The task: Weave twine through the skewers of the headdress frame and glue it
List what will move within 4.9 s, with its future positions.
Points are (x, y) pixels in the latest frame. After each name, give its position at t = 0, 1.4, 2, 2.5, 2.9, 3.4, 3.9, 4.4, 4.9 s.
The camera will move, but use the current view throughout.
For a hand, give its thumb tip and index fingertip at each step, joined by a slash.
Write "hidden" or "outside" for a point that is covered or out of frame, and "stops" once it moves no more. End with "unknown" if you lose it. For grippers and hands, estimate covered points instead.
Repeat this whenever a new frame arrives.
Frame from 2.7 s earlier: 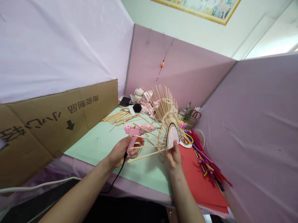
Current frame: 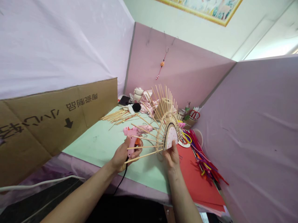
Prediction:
pink hot glue gun: (132, 137) (134, 136) (101, 132) (100, 135) stops
fan-shaped skewer headdress frame: (166, 130) (165, 130) (166, 130) (164, 130) (164, 130) (162, 130) (161, 130) stops
loose jute twine strand: hidden hidden (136, 143) (136, 143) (143, 140) (139, 142) (138, 142) (140, 141) (142, 140)
left hand: (130, 135)/(141, 146) (133, 133)/(141, 146) (102, 137)/(96, 135) (136, 138)/(136, 137) (152, 134)/(150, 133) (152, 128)/(149, 129) (153, 131)/(149, 130) (154, 127)/(151, 129) (147, 134)/(146, 127)
right hand: (171, 140)/(168, 135) (171, 140)/(169, 135) (170, 141)/(169, 135) (170, 140)/(168, 135) (169, 141)/(168, 135) (168, 141)/(167, 136) (166, 142)/(165, 137) stops

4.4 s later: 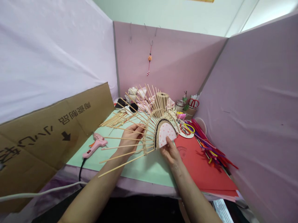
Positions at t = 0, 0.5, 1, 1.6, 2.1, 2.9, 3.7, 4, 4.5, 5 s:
left hand: (146, 125)/(145, 128) (142, 133)/(140, 126) (137, 137)/(131, 136) (136, 143)/(129, 132) (136, 141)/(130, 130) (134, 134)/(127, 125) (135, 132)/(136, 131) (136, 127)/(137, 127) (141, 127)/(138, 128) (141, 127)/(138, 128)

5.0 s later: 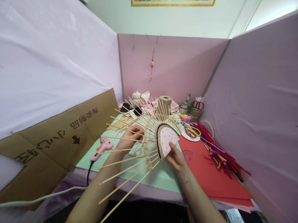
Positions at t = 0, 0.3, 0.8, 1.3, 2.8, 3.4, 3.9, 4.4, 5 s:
fan-shaped skewer headdress frame: (159, 130) (162, 130) (177, 129) (183, 130) (164, 126) (165, 122) (162, 125) (161, 125) (160, 127)
loose jute twine strand: (139, 146) (135, 146) (133, 148) (134, 147) hidden (147, 152) (148, 155) (148, 155) (146, 152)
left hand: (145, 130)/(142, 131) (140, 131)/(137, 124) (133, 132)/(136, 128) (130, 136)/(133, 130) unknown
right hand: (167, 142)/(166, 138) (172, 141)/(170, 137) (190, 138)/(188, 134) (197, 140)/(195, 135) (174, 137)/(174, 130) (173, 131)/(174, 127) (170, 135)/(171, 131) (170, 136)/(171, 131) (169, 137)/(169, 133)

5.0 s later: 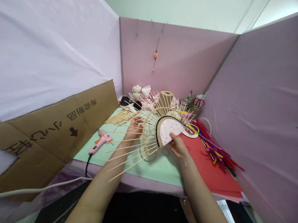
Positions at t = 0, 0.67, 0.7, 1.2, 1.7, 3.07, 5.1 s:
fan-shaped skewer headdress frame: (161, 122) (161, 123) (161, 123) (160, 125) (159, 125) (175, 128) (167, 117)
loose jute twine strand: (146, 146) (145, 144) (145, 144) (143, 144) (142, 144) (135, 139) (146, 140)
left hand: (146, 126)/(141, 119) (147, 129)/(144, 122) (147, 129)/(144, 122) (144, 131)/(142, 125) (144, 128)/(141, 125) (136, 121)/(135, 121) (145, 124)/(144, 120)
right hand: (169, 133)/(169, 129) (169, 134)/(168, 130) (169, 134)/(168, 130) (169, 135)/(168, 131) (169, 135)/(168, 132) (188, 138)/(185, 134) (175, 129)/(175, 124)

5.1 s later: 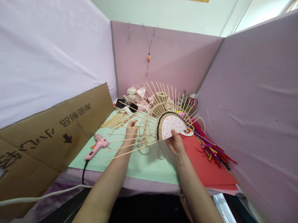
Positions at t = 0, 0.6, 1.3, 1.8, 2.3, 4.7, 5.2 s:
fan-shaped skewer headdress frame: (162, 118) (155, 122) (155, 124) (164, 128) (169, 129) (153, 124) (154, 124)
loose jute twine strand: (143, 142) (141, 140) (139, 139) (137, 138) (129, 132) hidden hidden
right hand: (171, 129)/(171, 124) (164, 134)/(164, 129) (165, 135)/(163, 131) (176, 138)/(173, 134) (181, 139)/(179, 136) (162, 138)/(162, 130) (163, 138)/(162, 132)

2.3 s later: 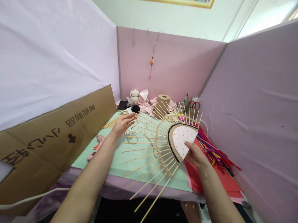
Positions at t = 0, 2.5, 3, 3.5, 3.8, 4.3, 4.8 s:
pink hot glue gun: (99, 144) (99, 144) (99, 144) (99, 144) (101, 145) (104, 131) (130, 123)
fan-shaped skewer headdress frame: (172, 132) (156, 126) (156, 127) (159, 126) (161, 126) (164, 128) (164, 130)
loose jute twine strand: (133, 133) hidden hidden (147, 137) stops
right hand: (184, 142)/(182, 139) (165, 140)/(165, 133) (165, 141)/(165, 134) (168, 140)/(168, 133) (170, 139)/(168, 133) (173, 138)/(168, 134) (174, 141)/(168, 136)

